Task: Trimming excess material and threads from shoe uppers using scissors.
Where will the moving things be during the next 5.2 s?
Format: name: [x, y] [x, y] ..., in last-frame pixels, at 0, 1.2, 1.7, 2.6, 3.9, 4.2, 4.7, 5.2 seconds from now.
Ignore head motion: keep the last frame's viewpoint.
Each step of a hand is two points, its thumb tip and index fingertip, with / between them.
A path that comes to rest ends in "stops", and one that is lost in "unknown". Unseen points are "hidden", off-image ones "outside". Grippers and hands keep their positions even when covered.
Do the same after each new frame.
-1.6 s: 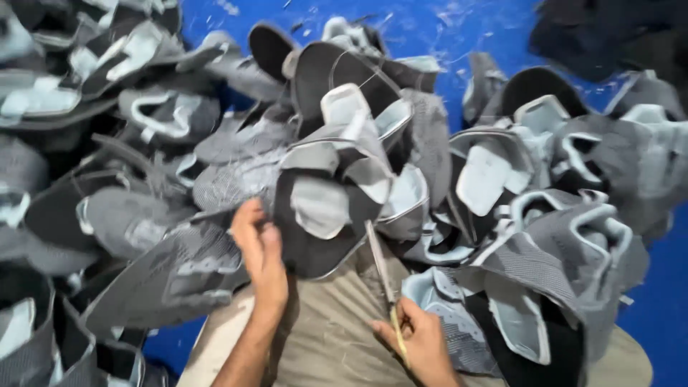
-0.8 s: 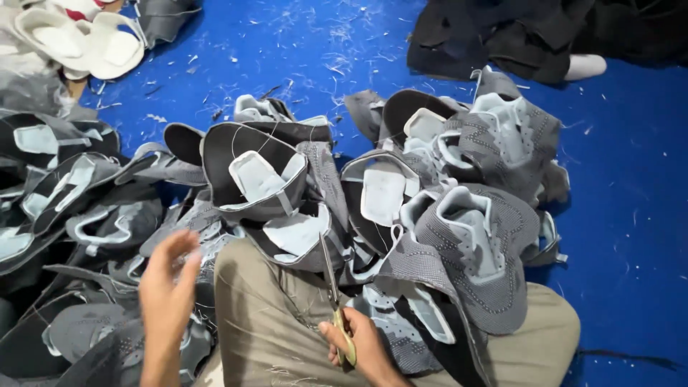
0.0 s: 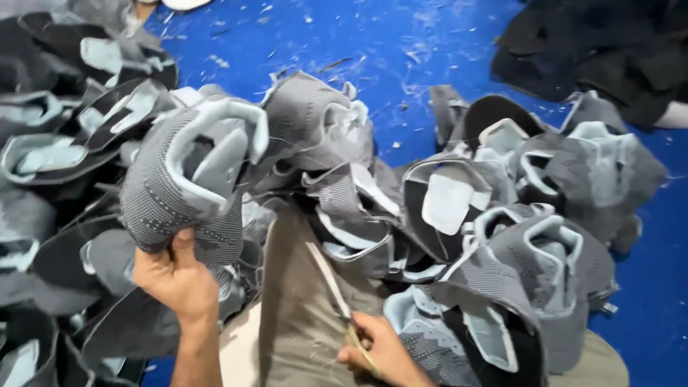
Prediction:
large scissors with yellow handles: [346, 317] [397, 324] [351, 321] [328, 299] [356, 319] [337, 276] [368, 323] [336, 314]
gray knit shoe upper with pale lining: [196, 177] [328, 232] [321, 229] [324, 231] [317, 238] [320, 245] [292, 224] [297, 218]
dark gray patterned shoe upper: [317, 124] [332, 81] [358, 95] stops
left hand: [182, 221]/[169, 214] [278, 207]/[269, 203] [294, 258]/[287, 246] [270, 243]/[269, 242] [257, 230]/[244, 222] [284, 258]/[258, 232] [307, 304]/[310, 287] [289, 238]/[282, 235]
right hand: [339, 345]/[341, 332] [377, 333]/[383, 332] [375, 342]/[361, 366] [340, 318]/[344, 343] [364, 349]/[357, 352] [335, 311]/[342, 319] [357, 352]/[361, 343] [361, 326]/[342, 351]

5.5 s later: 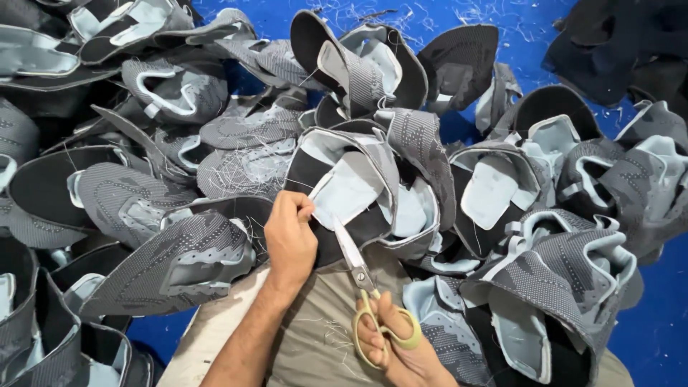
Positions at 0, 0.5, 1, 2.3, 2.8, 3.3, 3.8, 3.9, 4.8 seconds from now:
large scissors with yellow handles: [364, 283] [347, 267] [376, 303] [379, 287] [372, 278] [367, 271] [361, 276] [360, 277] [368, 282]
gray knit shoe upper with pale lining: [339, 193] [336, 193] [352, 189] [327, 207] stops
left hand: [309, 206]/[306, 206] [300, 205]/[306, 197] [314, 206]/[290, 170] [349, 207]/[344, 198] [342, 204]/[333, 199] [343, 207]/[335, 203] [333, 205]/[329, 206] [332, 205]/[328, 206] [342, 202]/[340, 196]
right hand: [387, 295]/[367, 321] [380, 272]/[350, 304] [391, 336]/[377, 349] [397, 316]/[374, 330] [399, 295]/[375, 323] [387, 289]/[370, 312] [388, 292]/[365, 317] [385, 295]/[365, 319] [389, 301]/[369, 323]

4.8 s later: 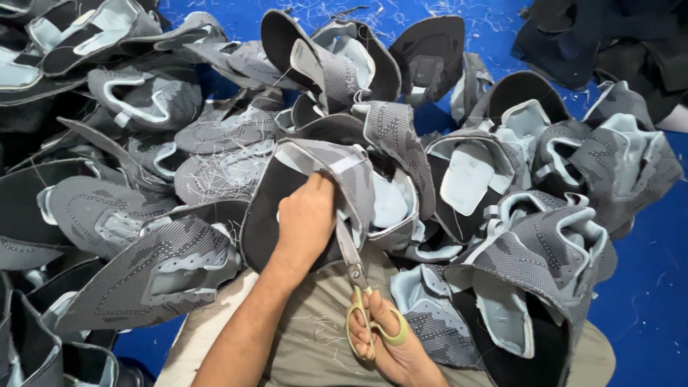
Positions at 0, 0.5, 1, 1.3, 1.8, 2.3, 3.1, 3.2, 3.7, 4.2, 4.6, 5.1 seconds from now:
large scissors with yellow handles: [357, 275] [349, 259] [355, 285] [364, 299] [385, 261] [370, 315] [360, 317] [358, 317] [357, 317] [357, 323] [383, 307] [382, 302]
gray knit shoe upper with pale lining: [308, 204] [307, 203] [318, 207] [319, 208] [330, 193] [320, 185] stops
left hand: [327, 197]/[324, 191] [310, 190]/[308, 190] [273, 200]/[264, 183] [305, 210]/[290, 174] [292, 234]/[307, 227] [303, 259]/[295, 243] [298, 250]/[296, 245] [295, 250]/[294, 244] stops
right hand: [378, 292]/[360, 316] [369, 274]/[352, 298] [367, 306]/[360, 329] [368, 322]/[362, 338] [398, 282]/[380, 302] [409, 343]/[372, 353] [392, 340]/[363, 353] [390, 340]/[365, 354] [372, 346]/[357, 347] [380, 348]/[360, 353] [370, 352]/[383, 340] [360, 319]/[397, 317]

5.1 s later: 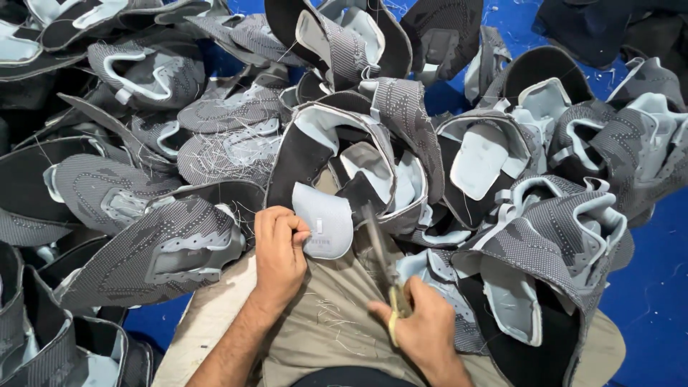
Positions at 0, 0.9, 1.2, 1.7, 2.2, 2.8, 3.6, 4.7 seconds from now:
large scissors with yellow handles: [391, 288] [412, 286] [389, 287] [387, 283] [369, 277] [365, 212] [360, 245] [377, 227]
gray knit shoe upper with pale lining: [329, 172] [343, 153] [341, 177] [344, 173] [348, 173] [346, 182] [346, 185] [279, 172]
left hand: [305, 228]/[302, 225] [311, 233]/[320, 226] [332, 254]/[327, 236] [345, 205]/[332, 192] [313, 188]/[309, 191] [300, 180]/[284, 160] [306, 182]/[282, 164] [267, 223]/[259, 194]
right hand: [369, 304]/[407, 303] [386, 301]/[395, 301] [371, 312]/[381, 309] [403, 316]/[383, 322] [403, 306]/[370, 317] [379, 248]/[360, 259] [359, 274]/[359, 291] [362, 254]/[388, 246]

